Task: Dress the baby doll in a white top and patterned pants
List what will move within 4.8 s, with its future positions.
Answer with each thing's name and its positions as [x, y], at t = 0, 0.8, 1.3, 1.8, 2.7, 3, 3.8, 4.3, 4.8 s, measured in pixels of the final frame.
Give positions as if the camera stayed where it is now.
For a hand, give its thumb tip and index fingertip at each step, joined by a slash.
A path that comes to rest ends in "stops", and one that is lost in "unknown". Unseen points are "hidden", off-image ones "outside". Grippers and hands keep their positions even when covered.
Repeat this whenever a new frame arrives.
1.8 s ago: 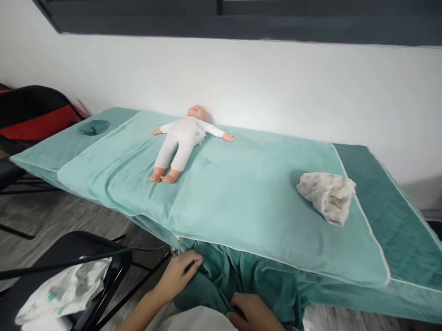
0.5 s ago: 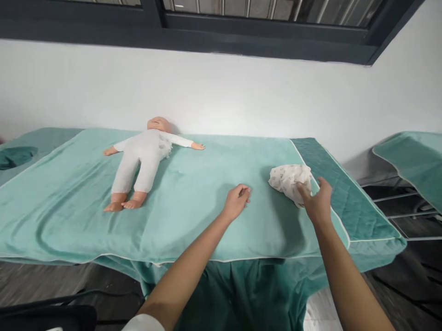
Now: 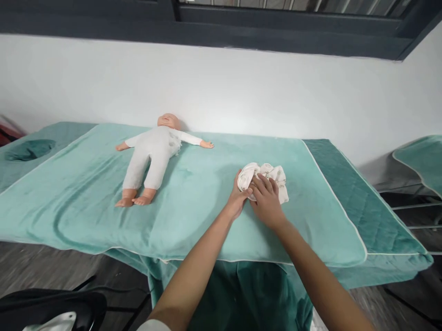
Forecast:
white printed baby top: [260, 178] [256, 176] [254, 181] [251, 182] [257, 184] [258, 184] [245, 189] [232, 170] [244, 181]
patterned baby pants: [275, 182] [266, 175] [268, 176] [272, 213] [302, 192] [308, 188] [315, 187] stops
left hand: [252, 187]/[244, 170] [248, 180]/[246, 180] [239, 177]/[236, 179] [235, 174]/[236, 176] [233, 174]/[236, 174] [234, 174]/[237, 174] [251, 162]/[251, 166] [198, 151]/[208, 148] [183, 151]/[190, 144]
right hand: [251, 195]/[245, 186] [247, 183]/[250, 175] [273, 176]/[278, 179] [277, 181]/[274, 176] unknown

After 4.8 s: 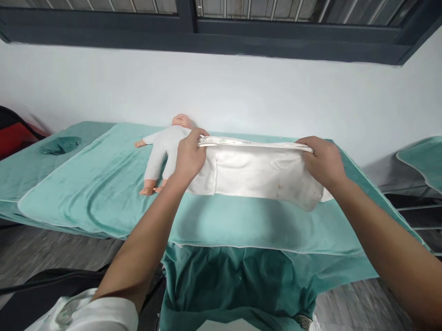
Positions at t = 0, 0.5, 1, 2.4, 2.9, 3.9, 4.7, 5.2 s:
white printed baby top: [254, 171] [247, 182] [243, 184] [243, 172] [243, 172] [239, 172] [242, 173] [243, 173]
left hand: [203, 144]/[208, 138] [214, 157]/[215, 153] [234, 170]/[234, 163] [235, 157]/[229, 151] [236, 160]/[229, 154] [229, 194]/[228, 193] [227, 194]/[227, 196] [196, 173]/[195, 169]
right hand: [307, 153]/[293, 146] [279, 162]/[273, 155] [252, 169]/[254, 164] [248, 158]/[254, 151] [248, 159]/[251, 155] [259, 195]/[261, 197] [227, 169]/[228, 162] [220, 175]/[222, 165]

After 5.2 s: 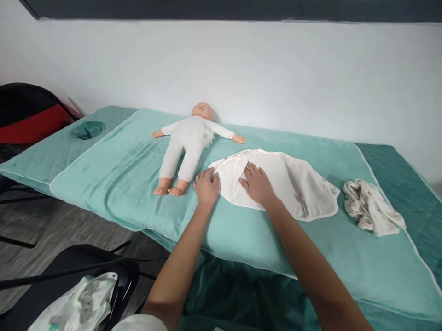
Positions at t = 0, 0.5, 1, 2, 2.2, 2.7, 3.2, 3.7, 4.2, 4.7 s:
left hand: [215, 174]/[213, 168] [210, 171]/[210, 164] [211, 173]/[212, 169] [214, 173]/[214, 168] [215, 174]/[216, 169] [240, 167]/[244, 162] [249, 173]/[250, 163] [249, 187]/[251, 175] [248, 192]/[249, 180] [247, 198]/[249, 185]
right hand: [241, 179]/[244, 167] [236, 192]/[237, 178] [237, 222]/[233, 204] [309, 176]/[311, 164] [287, 174]/[290, 162] [286, 174]/[288, 164] [288, 174]/[288, 165] [288, 177]/[291, 166] [288, 181]/[292, 170] [288, 188]/[291, 177]

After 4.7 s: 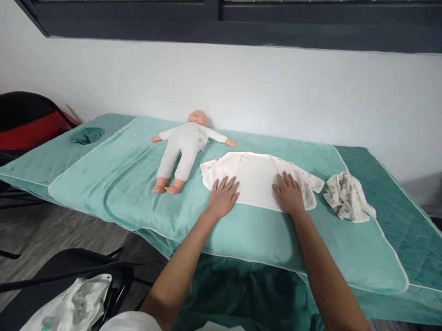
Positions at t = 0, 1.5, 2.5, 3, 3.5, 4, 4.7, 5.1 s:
baby doll: [187, 141] [187, 141] [202, 144] [260, 163] [260, 166] [258, 168] [272, 171] [271, 172]
left hand: [238, 194]/[240, 183] [164, 167]/[162, 155] [187, 139]/[197, 148] [251, 158]/[253, 162] [244, 162]/[245, 170] [233, 169]/[235, 167] [221, 160]/[220, 162] [231, 164]/[232, 165]
right hand: [275, 185]/[278, 175] [229, 166]/[233, 149] [204, 118]/[213, 121] [263, 134]/[270, 136] [262, 140]/[270, 134] [228, 158]/[229, 152] [235, 161]/[241, 160] [234, 161]/[240, 161]

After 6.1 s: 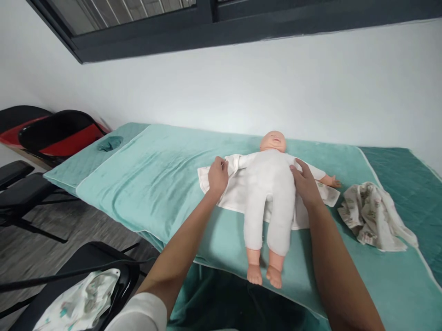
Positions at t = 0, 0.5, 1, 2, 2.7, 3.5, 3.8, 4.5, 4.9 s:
baby doll: [271, 178] [256, 178] [259, 181] [259, 181] [254, 179] [248, 178] [247, 178] [250, 182] [250, 182]
white printed baby top: [256, 188] [261, 189] [263, 189] [258, 184] [276, 188] [278, 187] [274, 185] [266, 182] [255, 179]
left hand: [226, 162]/[226, 166] [251, 148]/[249, 152] [269, 155]/[265, 162] [236, 191]/[239, 192] [294, 170]/[296, 166] [279, 161]/[285, 160] [275, 163]/[281, 163] [272, 157]/[278, 159] [258, 150]/[262, 152]
right hand: [290, 166]/[294, 160] [272, 173]/[279, 160] [272, 173]/[279, 161] [274, 175]/[276, 164] [321, 175]/[323, 166] [323, 172]/[330, 181] unknown

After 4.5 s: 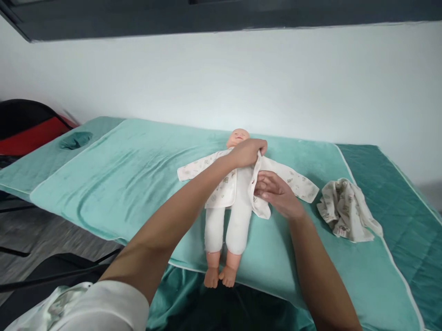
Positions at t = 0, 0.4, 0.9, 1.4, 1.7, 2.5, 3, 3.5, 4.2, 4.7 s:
baby doll: [233, 182] [233, 182] [233, 182] [233, 182] [233, 182] [233, 182] [233, 182] [233, 182] [237, 184] [241, 174]
white printed baby top: [247, 182] [237, 179] [240, 176] [238, 178] [236, 176] [235, 176] [236, 178] [232, 178] [237, 180] [242, 170]
left hand: [256, 156]/[261, 158] [241, 149]/[246, 151] [243, 140]/[252, 141] [232, 151]/[241, 150] [241, 159]/[238, 158] [206, 210]/[208, 201] [205, 208]/[205, 213] [201, 197]/[203, 190] [215, 167]/[224, 167] [224, 157]/[234, 157]
right hand: [260, 192]/[257, 176] [251, 202]/[249, 189] [275, 178]/[276, 175] [272, 177]/[271, 178] [251, 202]/[257, 202] [259, 205]/[263, 201] [266, 208]/[268, 202] [256, 206]/[247, 193] [270, 179]/[269, 179] [261, 163]/[254, 162]

